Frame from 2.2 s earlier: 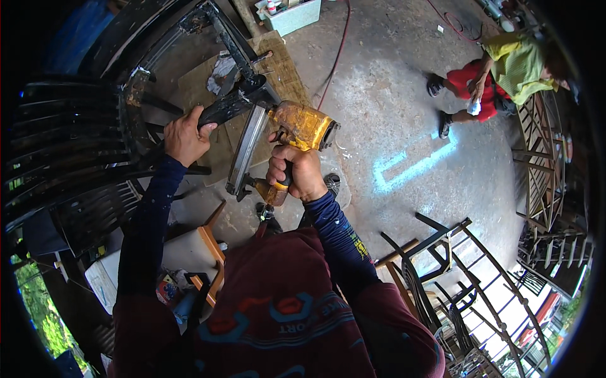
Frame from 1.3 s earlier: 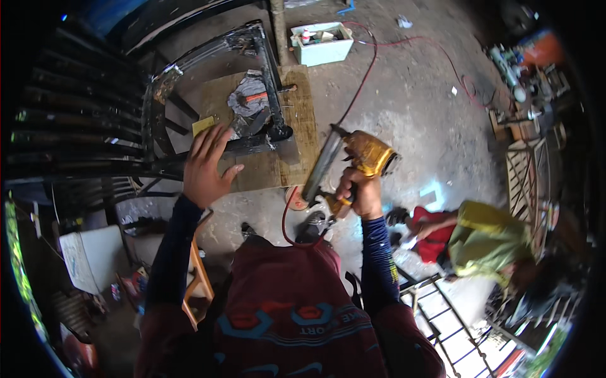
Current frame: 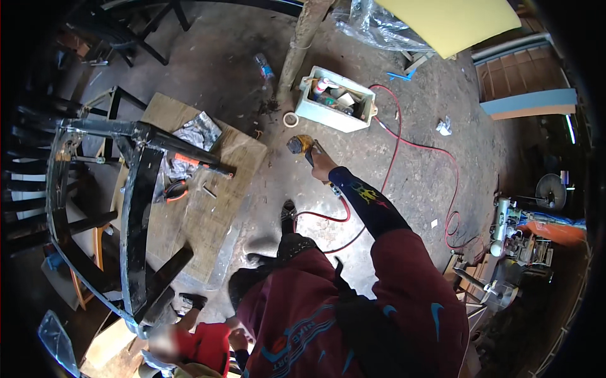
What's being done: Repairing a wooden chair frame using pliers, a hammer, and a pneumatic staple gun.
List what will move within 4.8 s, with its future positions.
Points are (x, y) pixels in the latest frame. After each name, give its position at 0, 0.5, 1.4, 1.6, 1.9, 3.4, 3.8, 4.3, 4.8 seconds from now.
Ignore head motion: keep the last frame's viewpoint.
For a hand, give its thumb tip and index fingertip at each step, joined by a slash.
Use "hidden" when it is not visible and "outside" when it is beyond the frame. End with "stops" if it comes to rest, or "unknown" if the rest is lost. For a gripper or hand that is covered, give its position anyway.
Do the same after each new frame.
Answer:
yellow pneumatic staple gun: (307, 149) (370, 79) hidden hidden hidden hidden hidden hidden hidden
black wooden chair frame: (99, 203) (99, 203) (99, 203) (99, 203) (85, 191) (110, 191) (111, 193) (104, 189) (97, 192)
red air hose: (388, 175) (376, 161) hidden hidden hidden hidden hidden hidden hidden
left hand: (217, 333)/(217, 332) (254, 312)/(253, 311) (158, 350)/(156, 350) (107, 319)/(108, 315) (98, 272)/(101, 264) (131, 303)/(149, 294) (130, 304)/(154, 297) (125, 304)/(147, 298) (72, 300)/(63, 296)
right hand: (320, 167)/(317, 151) (381, 104)/(379, 99) (184, 105)/(180, 107) (109, 92)/(118, 97) (101, 132)/(107, 128) (140, 116)/(137, 89) (141, 123)/(141, 100) (128, 120)/(131, 106) (121, 95)/(133, 107)

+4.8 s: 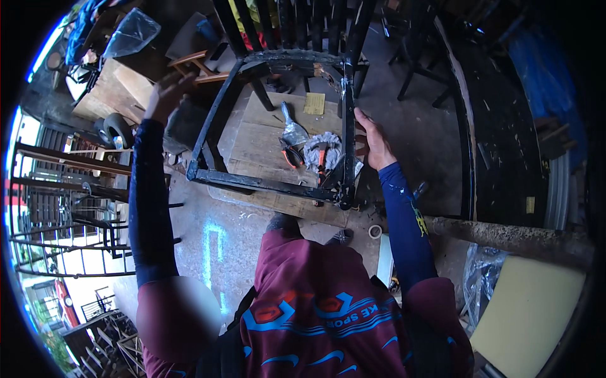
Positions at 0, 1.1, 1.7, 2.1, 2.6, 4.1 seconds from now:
orange-handled claw hammer: (322, 163) (322, 163) (311, 151) (296, 156) (299, 159) (309, 167)
metal putty knife with blue handle: (292, 128) (292, 128) (289, 122) (282, 161) (279, 158) (259, 151)
left hand: (189, 84)/(189, 72) (173, 195)/(177, 192) (283, 153)/(307, 139) (272, 171)/(291, 150) (275, 169)/(283, 154) (276, 144)/(286, 141)
right hand: (359, 110)/(352, 116) (294, 190)/(310, 178) (310, 165)/(314, 165) (301, 168)/(306, 164) (303, 173)/(308, 167) (308, 180)/(314, 179)

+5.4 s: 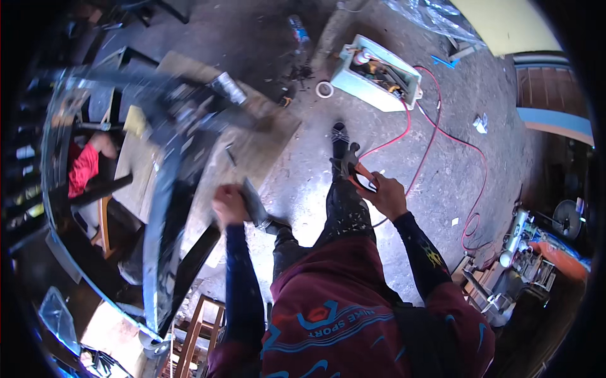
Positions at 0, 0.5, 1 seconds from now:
orange-handled claw hammer: (363, 170) (378, 142) (329, 113)
orange and black pliers: (352, 178) (382, 137) (326, 106)
metal putty knife with blue handle: (252, 203) (219, 210) (308, 145)
left hand: (231, 184)/(232, 187) (216, 205)/(213, 204) (301, 141)/(299, 143)
right hand: (359, 193)/(372, 183) (381, 159)/(390, 151) (327, 121)/(334, 118)

